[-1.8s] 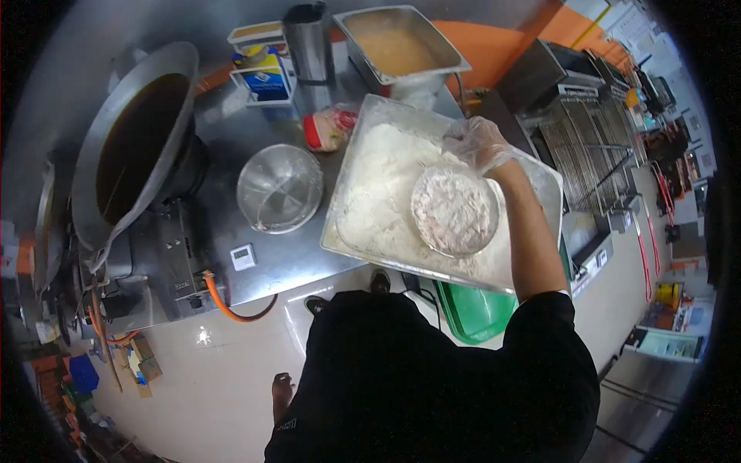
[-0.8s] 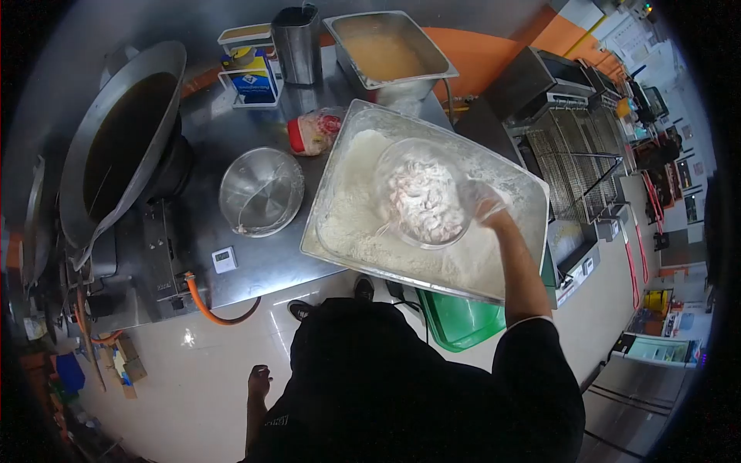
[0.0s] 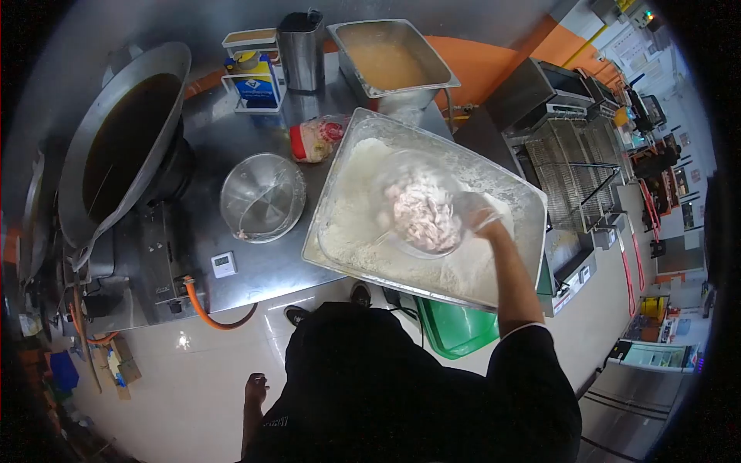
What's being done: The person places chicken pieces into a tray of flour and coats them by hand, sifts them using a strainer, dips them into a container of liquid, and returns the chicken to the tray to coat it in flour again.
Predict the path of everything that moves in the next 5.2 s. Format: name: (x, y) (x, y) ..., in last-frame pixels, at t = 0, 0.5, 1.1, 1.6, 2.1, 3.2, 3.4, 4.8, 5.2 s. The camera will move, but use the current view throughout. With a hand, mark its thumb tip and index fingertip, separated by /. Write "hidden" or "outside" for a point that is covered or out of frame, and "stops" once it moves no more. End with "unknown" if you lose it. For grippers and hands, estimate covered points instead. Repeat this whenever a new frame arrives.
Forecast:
round mesh sieve with red handle: (419, 205) (406, 216) (402, 217) (409, 220) (428, 211) (439, 238) (441, 226) stops
large metal tray of flour: (421, 212) (421, 212) (421, 212) (421, 212) (421, 212) (421, 212) (421, 212) (440, 220) (442, 220)
batch of flour-coated chicken pieces: (423, 214) (406, 216) (408, 213) (406, 221) (419, 216) (438, 238) stops
left hand: (263, 377)/(263, 374) (267, 383)/(266, 380) (271, 377)/(270, 374) (270, 379)/(270, 376) (272, 381)/(272, 377) (273, 360)/(274, 357) (276, 344)/(277, 340) (371, 263)/(382, 267) (373, 257)/(386, 257)
right hand: (459, 210)/(455, 206) (449, 217)/(444, 213) (446, 216)/(441, 212) (447, 221)/(444, 217) (453, 225)/(448, 222) (491, 247)/(491, 241) (454, 191)/(460, 189) (438, 226)/(438, 202) (435, 230)/(436, 202)

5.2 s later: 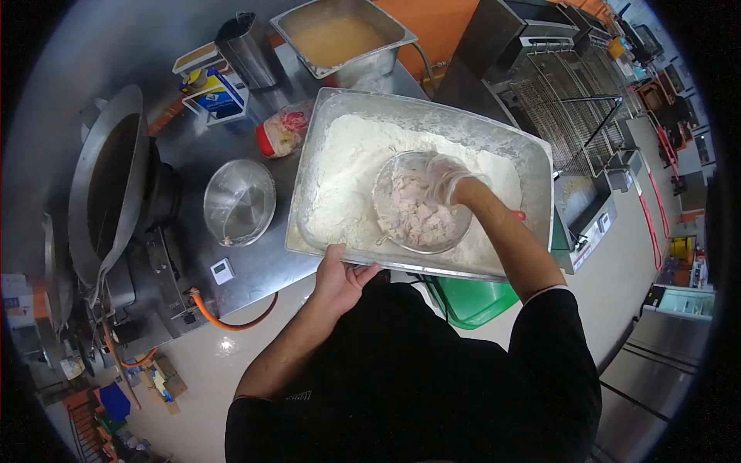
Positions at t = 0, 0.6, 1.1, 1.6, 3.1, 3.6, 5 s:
large metal tray of flour: (417, 188) (421, 167) (412, 162) stops
batch of pink chicken pieces: hidden hidden hidden (456, 165) (347, 51) stops
batch of flour-coated chicken pieces: (419, 208) (425, 190) (420, 188) stops
left hand: (343, 242)/(360, 238) (352, 226)/(375, 230) (287, 295)/(293, 284) (273, 280)/(276, 272) (289, 269)/(276, 251) stops
right hand: (414, 199)/(411, 168) (435, 174)/(428, 163) (425, 195)/(421, 169) (437, 168)/(438, 150) (429, 67)/(424, 58) (430, 197)/(432, 165) (437, 178)/(428, 160)

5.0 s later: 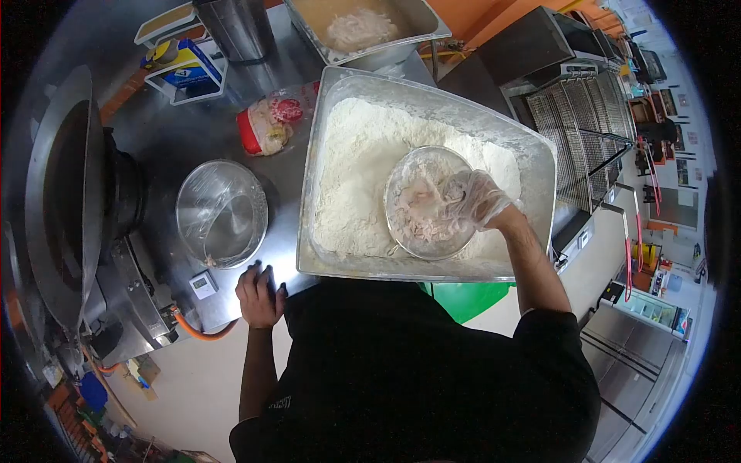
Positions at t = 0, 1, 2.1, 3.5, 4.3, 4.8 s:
left hand: (282, 287)/(267, 268) (281, 286)/(266, 269) (281, 286)/(265, 268) (334, 58)/(346, 36) (349, 15)/(351, 9) (332, 28)/(327, 22)
right hand: (456, 209)/(450, 189) (400, 222)/(399, 207) (476, 179)/(473, 169) (481, 59)/(473, 56) (507, 204)/(505, 190) (504, 209)/(502, 195)

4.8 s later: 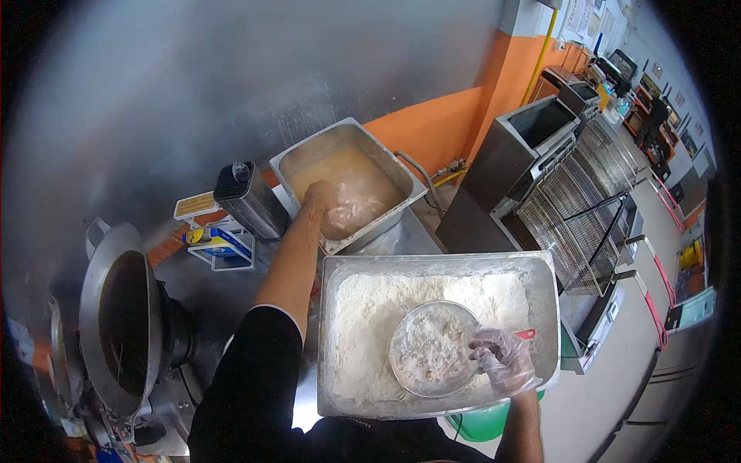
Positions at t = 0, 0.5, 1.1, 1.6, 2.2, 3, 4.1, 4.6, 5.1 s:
round mesh sieve with red handle: (437, 348) (437, 348) (437, 348) (437, 348) (437, 348) (465, 340) (476, 347) stops
round wire skimmer basket: (353, 206) (357, 189) (349, 165) (353, 160) (348, 171) (337, 165) (330, 184) (339, 196) (335, 199)
batch of pink chicken pieces: (355, 211) (357, 197) (349, 172) (353, 164) (348, 176) (339, 170) (329, 189) (342, 202) (339, 205)
batch of flour-coated chicken pieces: (434, 352) (434, 352) (434, 352) (434, 352) (434, 352) (463, 350) (486, 374) stops
left hand: (332, 203)/(327, 197) (323, 185)/(322, 189) (309, 169)/(312, 178) (316, 169)/(321, 168) (316, 183)/(320, 183) (305, 193)/(298, 182) (293, 201)/(288, 193) (306, 212)/(299, 205) (301, 216)/(296, 210)
right hand: (480, 351)/(478, 339) (488, 355)/(484, 343) (501, 362)/(498, 349) (509, 363)/(507, 348) (504, 349)/(505, 334) (511, 342)/(518, 335) (521, 349)/(530, 327) (521, 353)/(527, 331) (519, 354)/(526, 333)

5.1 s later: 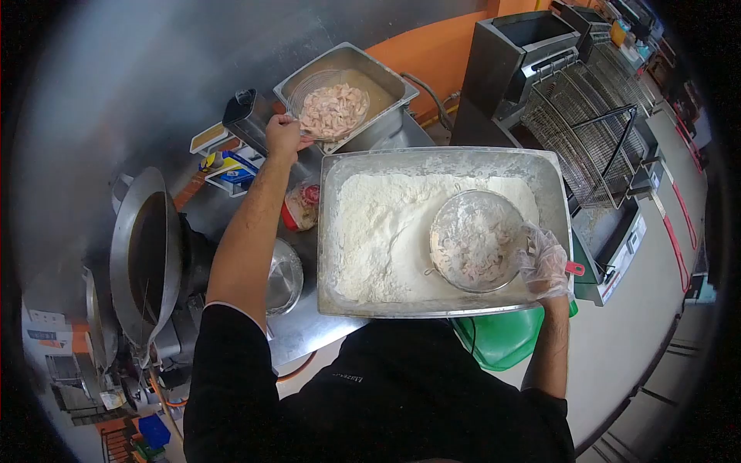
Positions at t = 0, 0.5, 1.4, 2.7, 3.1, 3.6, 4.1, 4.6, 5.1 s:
round wire skimmer basket: (329, 104) (362, 152) (364, 214) (380, 200) (384, 204) (373, 196) (379, 197) (371, 193) (394, 209)
batch of pink chicken pieces: (333, 110) (363, 154) (362, 230) (383, 259) stops
batch of flour-coated chicken pieces: (472, 245) (472, 245) (472, 245) (472, 245) (454, 241) (454, 244) (458, 245) (461, 243) (469, 212)
left hand: (298, 122)/(294, 119) (315, 154)/(310, 151) (335, 218)/(329, 211) (331, 205)/(331, 196) (339, 214)/(336, 206) (336, 219)/(333, 211) (344, 220)/(338, 218) (334, 217)/(332, 217) (364, 215)/(359, 211)
right hand: (524, 254)/(529, 228) (506, 235)/(508, 217) (361, 211)/(370, 209) (474, 264)/(476, 232) (448, 251)/(452, 235) (468, 267)/(463, 234) (487, 242)/(491, 232) (468, 250)/(461, 230) (490, 219)/(491, 211)

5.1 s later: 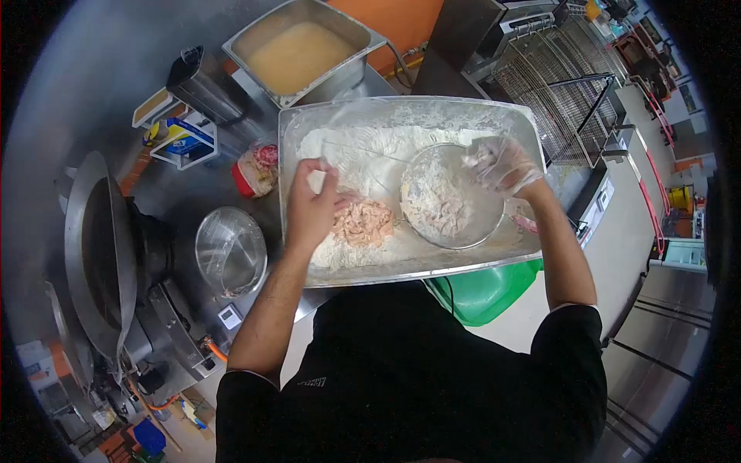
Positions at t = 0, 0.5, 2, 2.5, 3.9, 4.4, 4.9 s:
round wire skimmer basket: (368, 162) (397, 174) (326, 146) (343, 153) (357, 165) (387, 174) (361, 172)
batch of flour-coated chicken pieces: (480, 159) (402, 184) (328, 155) (343, 162) (362, 182) (392, 189) (377, 182)
left hand: (335, 170)/(328, 167) (352, 183)/(348, 182) (286, 178)/(285, 174) (304, 184)/(300, 183) (321, 192)/(318, 188) (347, 194)/(343, 191) (325, 195)/(324, 191)
right hand: (471, 171)/(471, 163) (449, 154)/(446, 131) (443, 221)/(438, 192) (435, 225)/(434, 217) (454, 191)/(459, 186) (448, 161)/(443, 151) (434, 207)/(433, 194)

